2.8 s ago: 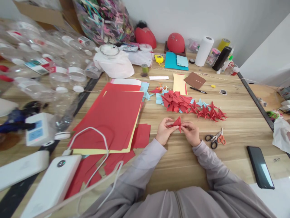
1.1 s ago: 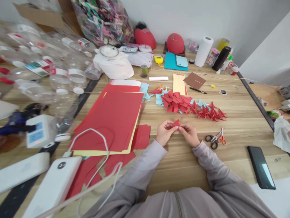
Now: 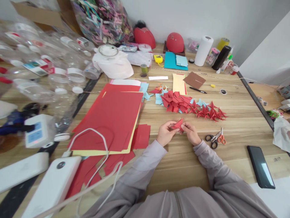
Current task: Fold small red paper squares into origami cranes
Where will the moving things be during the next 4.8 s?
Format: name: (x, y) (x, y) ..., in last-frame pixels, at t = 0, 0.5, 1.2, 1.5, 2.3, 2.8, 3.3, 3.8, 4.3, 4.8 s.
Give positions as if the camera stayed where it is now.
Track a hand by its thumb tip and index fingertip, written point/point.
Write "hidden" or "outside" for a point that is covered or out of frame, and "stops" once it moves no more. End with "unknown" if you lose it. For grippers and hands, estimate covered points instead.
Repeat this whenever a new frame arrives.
partly folded red paper crane: (179, 125) (177, 124) (177, 122) (177, 120) (176, 118) stops
left hand: (181, 129)/(178, 124) (180, 127)/(177, 122) (180, 126)/(176, 121) (178, 124)/(175, 121) (178, 118)/(176, 116) stops
right hand: (181, 125)/(181, 129) (180, 126)/(179, 130) (179, 125)/(180, 128) (179, 125)/(178, 129) (175, 122)/(176, 125) stops

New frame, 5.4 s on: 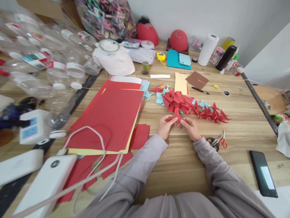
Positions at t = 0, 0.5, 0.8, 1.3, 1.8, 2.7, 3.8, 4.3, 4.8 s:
left hand: (179, 118)/(177, 118) (179, 118)/(177, 118) (178, 118)/(176, 110) (181, 121)/(180, 117) (181, 121)/(181, 116) (180, 121)/(179, 120) stops
right hand: (180, 120)/(179, 123) (182, 119)/(182, 120) (182, 118)/(184, 119) (182, 119)/(183, 117) (182, 120)/(182, 117) (183, 119)/(183, 118) (181, 119)/(181, 121) stops

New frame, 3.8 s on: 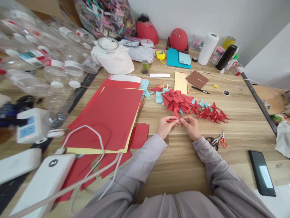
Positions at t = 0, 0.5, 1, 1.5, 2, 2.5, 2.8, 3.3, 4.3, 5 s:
partly folded red paper crane: (176, 118) (176, 118) (176, 118) (176, 119) (176, 120) (176, 119) (176, 120) (177, 119) (180, 114) (178, 118)
left hand: (180, 120)/(178, 119) (179, 120)/(178, 119) (179, 119)/(178, 119) (180, 120)/(179, 118) (180, 121)/(177, 119) (178, 119)/(177, 118) (179, 120)/(177, 118) (178, 119)/(177, 118) (175, 114)/(176, 115) (173, 112)/(178, 116)
right hand: (181, 119)/(181, 120) (179, 120)/(180, 121) (179, 120)/(179, 122) (178, 122)/(179, 123) (177, 124)/(178, 124) (177, 122)/(178, 124) (177, 123)/(177, 124) (178, 122)/(177, 125) (181, 118)/(183, 115) (182, 118)/(179, 117)

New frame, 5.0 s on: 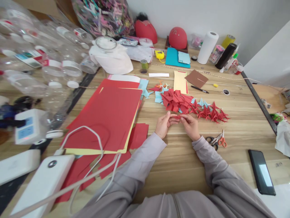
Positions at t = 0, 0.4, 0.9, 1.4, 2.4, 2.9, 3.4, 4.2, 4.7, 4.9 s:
left hand: (172, 112)/(177, 116) (179, 121)/(178, 116) (180, 121)/(178, 118) (179, 119)/(178, 117) (180, 124)/(181, 120) (178, 122)/(180, 121) (179, 121)/(178, 121) (177, 121)/(171, 120) (178, 119)/(174, 117) (177, 118)/(174, 117)
right hand: (181, 118)/(178, 116) (181, 118)/(180, 115) (181, 118)/(181, 116) (181, 118)/(181, 117) (181, 118)/(180, 117) (180, 119)/(180, 118) (179, 120)/(178, 119) (177, 122)/(179, 117) (178, 121)/(180, 115) (180, 119)/(182, 111)

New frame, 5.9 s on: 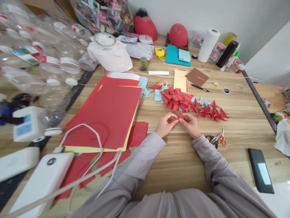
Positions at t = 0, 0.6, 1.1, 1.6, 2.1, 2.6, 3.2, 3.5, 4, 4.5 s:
right hand: (179, 119)/(179, 117) (177, 121)/(178, 117) (177, 121)/(178, 117) (177, 121)/(178, 117) (179, 119)/(180, 118) (181, 116)/(179, 120) (180, 117)/(180, 120) (180, 117)/(179, 121) (179, 118)/(178, 121) (179, 119)/(178, 123)

